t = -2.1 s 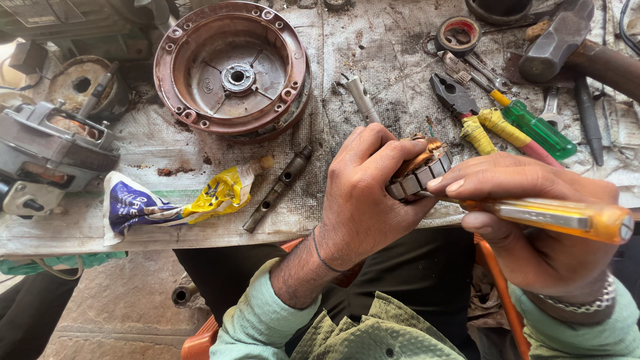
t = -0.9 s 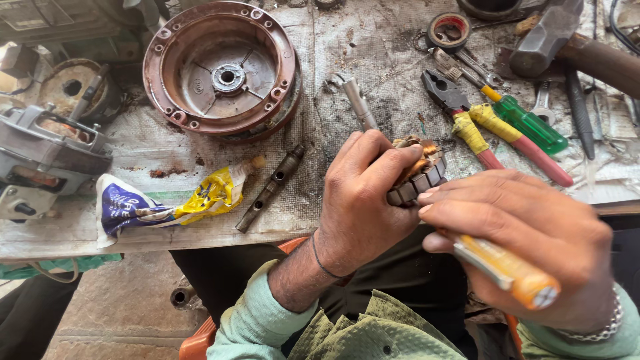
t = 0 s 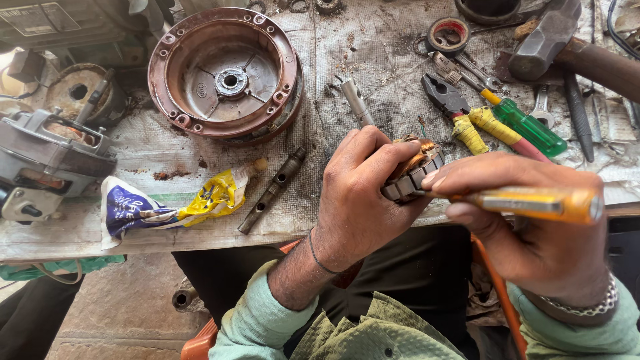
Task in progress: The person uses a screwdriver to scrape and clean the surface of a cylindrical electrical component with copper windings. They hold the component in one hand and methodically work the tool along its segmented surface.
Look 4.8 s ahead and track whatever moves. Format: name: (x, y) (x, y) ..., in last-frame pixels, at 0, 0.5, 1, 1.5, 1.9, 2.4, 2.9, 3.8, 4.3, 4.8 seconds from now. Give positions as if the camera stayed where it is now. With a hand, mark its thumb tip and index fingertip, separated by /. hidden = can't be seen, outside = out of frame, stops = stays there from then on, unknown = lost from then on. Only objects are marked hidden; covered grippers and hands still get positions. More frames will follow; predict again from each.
fan stator with copper windings and steel shaft: (411, 171) (408, 158) (409, 165) (412, 170) (419, 166) stops
orange tester screwdriver: (525, 203) (551, 135) (567, 140) (552, 203) (540, 221) (561, 173) (560, 179) (556, 182) (576, 217) (547, 202)
left hand: (426, 187)/(417, 145) (431, 189)/(412, 133) (440, 188)/(414, 148) (433, 187)/(418, 147) (439, 188)/(422, 138) (443, 182)/(428, 140) (441, 185)/(430, 142) (438, 187)/(428, 141) (441, 183)/(430, 141) (436, 189)/(426, 138)
right hand: (449, 205)/(445, 184) (492, 144)/(484, 136) (539, 143)/(517, 148) (490, 202)/(485, 177) (477, 212)/(476, 196) (481, 177)/(475, 158) (479, 177)/(464, 160) (504, 190)/(486, 177) (508, 194)/(493, 179) (474, 197)/(472, 173)

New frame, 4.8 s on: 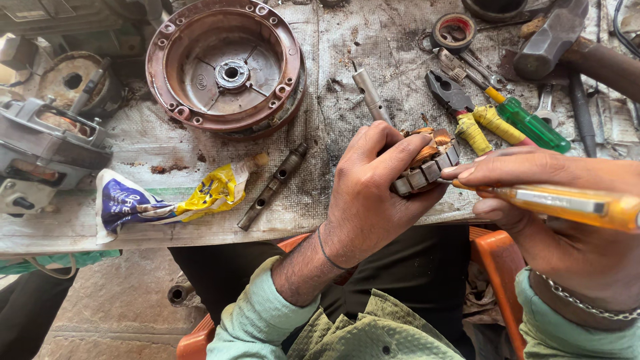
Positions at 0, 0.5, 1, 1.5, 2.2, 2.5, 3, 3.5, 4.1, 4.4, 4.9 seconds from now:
fan stator with copper windings and steel shaft: (423, 163) (425, 166) (418, 163) (417, 162) (419, 163) (416, 164) (423, 164) (425, 162) (423, 161) (427, 150) (414, 156)
orange tester screwdriver: (550, 202) (541, 214) (500, 202) (493, 192) (500, 190) (443, 229) (495, 232) (516, 192) (561, 153) (573, 123) (566, 132)
left hand: (437, 188)/(429, 136) (436, 193)/(430, 143) (429, 185)/(426, 137) (428, 185)/(423, 136) (430, 186)/(426, 136) (426, 190)/(422, 137) (432, 188)/(427, 139) (435, 189)/(430, 139) (444, 180)/(425, 132) (444, 176)/(424, 126) (430, 172)/(417, 131)
right hand: (476, 196)/(476, 172) (496, 210)/(450, 177) (444, 202)/(447, 174) (446, 190)/(451, 172) (443, 190)/(446, 171) (414, 208)/(425, 184) (448, 219)/(445, 183) (454, 190)/(456, 162) (502, 161)/(500, 162) (524, 121)/(514, 125) (502, 141)/(493, 137)

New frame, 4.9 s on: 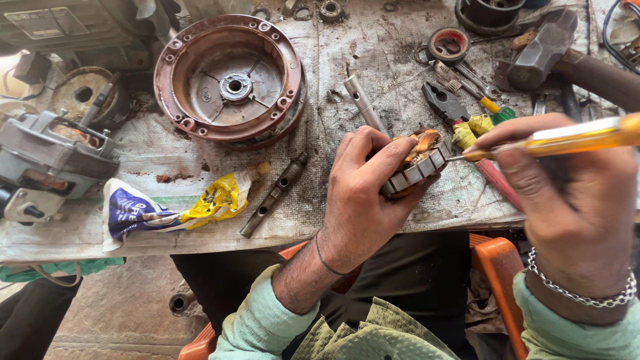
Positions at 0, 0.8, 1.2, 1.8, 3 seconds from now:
fan stator with copper windings and steel shaft: (413, 164) (420, 163) (427, 166) stops
orange tester screwdriver: (560, 140) (558, 124) (568, 191) (521, 279) (541, 311)
left hand: (428, 180)/(415, 140) (437, 180)/(420, 137) (434, 185)/(428, 145) (429, 188)/(426, 147) (438, 191)/(433, 149)
right hand: (498, 149)/(489, 145) (527, 136)/(505, 130) (548, 179)/(518, 172) (468, 239)/(454, 204) (477, 255)/(471, 220)

